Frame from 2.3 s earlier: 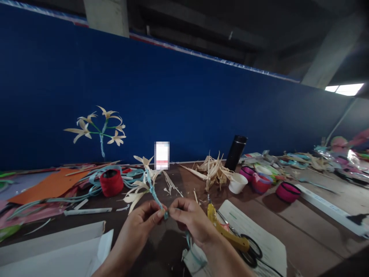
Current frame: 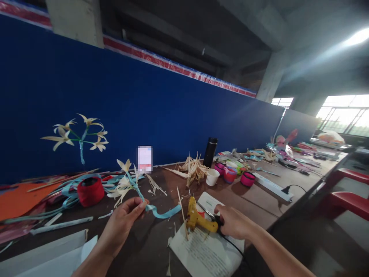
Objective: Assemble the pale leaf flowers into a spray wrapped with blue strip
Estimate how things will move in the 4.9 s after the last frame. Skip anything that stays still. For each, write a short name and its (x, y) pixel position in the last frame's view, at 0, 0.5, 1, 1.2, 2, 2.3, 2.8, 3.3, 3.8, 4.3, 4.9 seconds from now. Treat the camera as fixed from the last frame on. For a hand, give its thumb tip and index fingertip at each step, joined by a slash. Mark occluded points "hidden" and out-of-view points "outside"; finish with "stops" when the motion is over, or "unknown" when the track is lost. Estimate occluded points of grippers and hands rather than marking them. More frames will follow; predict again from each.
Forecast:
black-handled scissors: (213, 218) (224, 194) (164, 245) (161, 239) (160, 231) (160, 231) (161, 232) (158, 232) (160, 234) stops
right hand: (227, 228)/(216, 216) (217, 197)/(214, 188) (168, 245)/(157, 248) (165, 242)/(152, 247) (160, 238)/(155, 248) (159, 238)/(151, 237) (158, 237)/(152, 238) (156, 241)/(149, 240) (157, 239)/(151, 241) (152, 246)/(147, 248) (155, 243)/(152, 255)

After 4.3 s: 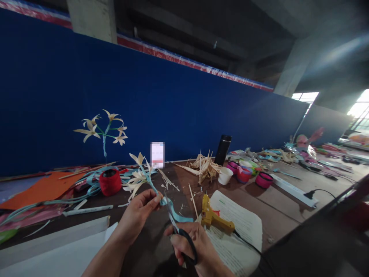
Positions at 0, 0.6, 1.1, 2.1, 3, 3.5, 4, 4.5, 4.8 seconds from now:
pale flower spray wrapped with blue strip: (145, 176) (145, 176) (146, 176) (140, 175) (160, 183) (159, 182) (159, 181) (156, 180) (151, 178)
black-handled scissors: (177, 230) (179, 229) (177, 230) (189, 239) (185, 231) (185, 231) (186, 237) (184, 237) (185, 231)
left hand: (160, 196)/(162, 198) (160, 197)/(162, 197) (161, 198)/(163, 199) (156, 193)/(157, 195) (174, 205)/(171, 209) (174, 206)/(171, 209) (174, 206)/(171, 207) (169, 202)/(168, 205) (165, 200)/(166, 203)
right hand: (172, 237)/(165, 238) (173, 235)/(171, 246) (171, 235)/(167, 244) (181, 264)/(185, 238) (189, 236)/(190, 231) (187, 252)/(187, 236) (191, 256)/(195, 234) (191, 254)/(197, 237) (194, 244)/(196, 236)

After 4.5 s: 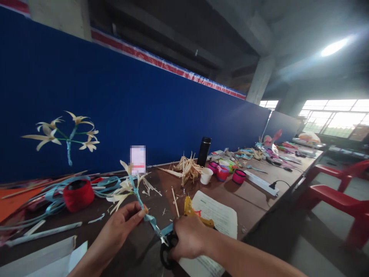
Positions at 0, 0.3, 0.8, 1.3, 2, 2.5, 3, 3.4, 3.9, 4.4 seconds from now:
pale flower spray wrapped with blue strip: (133, 188) (128, 185) (123, 184) (123, 183) (123, 183) (123, 183) (123, 183) (122, 181) (123, 181) (126, 181)
black-handled scissors: (165, 243) (165, 237) (177, 230) (180, 238) (167, 239) (171, 241) (162, 252) (157, 246) (151, 238) (153, 239)
left hand: (147, 209)/(147, 213) (143, 208)/(145, 210) (138, 205)/(140, 206) (137, 205)/(140, 206) (137, 206)/(139, 207) (137, 205)/(140, 206) (139, 206)/(140, 207) (137, 204)/(137, 208) (137, 203)/(138, 201) (139, 204)/(140, 196)
right hand: (171, 260)/(178, 241) (175, 249)/(177, 240) (190, 236)/(182, 226) (189, 244)/(179, 227) (181, 254)/(166, 238) (185, 245)/(166, 241) (174, 264)/(151, 270) (156, 254)/(145, 258) (147, 253)/(141, 248) (146, 254)/(144, 248)

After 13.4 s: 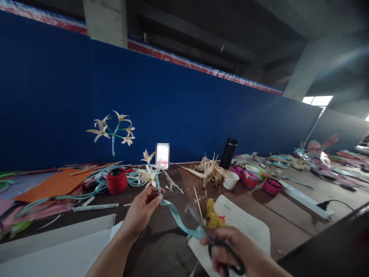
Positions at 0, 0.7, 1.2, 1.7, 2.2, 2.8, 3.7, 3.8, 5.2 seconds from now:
black-handled scissors: hidden (189, 245) (182, 235) (180, 231) (180, 231) (179, 232) (179, 230) (178, 230) (187, 246)

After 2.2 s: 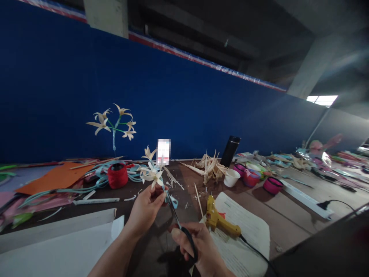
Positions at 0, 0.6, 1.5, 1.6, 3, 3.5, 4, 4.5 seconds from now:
black-handled scissors: (180, 227) (180, 228) (180, 226) (179, 226) (187, 241) (182, 247) stops
right hand: (173, 231)/(175, 246) (171, 233)/(169, 239) (172, 230)/(171, 239) (171, 229)/(172, 240) (210, 257)/(201, 235) (200, 265)/(200, 249) (202, 262)/(198, 252) (200, 256)/(193, 246)

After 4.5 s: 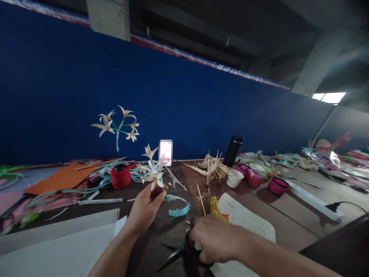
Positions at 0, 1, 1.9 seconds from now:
pale flower spray wrapped with blue strip: (155, 172) (160, 176) (168, 181)
right hand: (203, 258)/(196, 248) (169, 205)/(172, 202) (169, 201)/(171, 203)

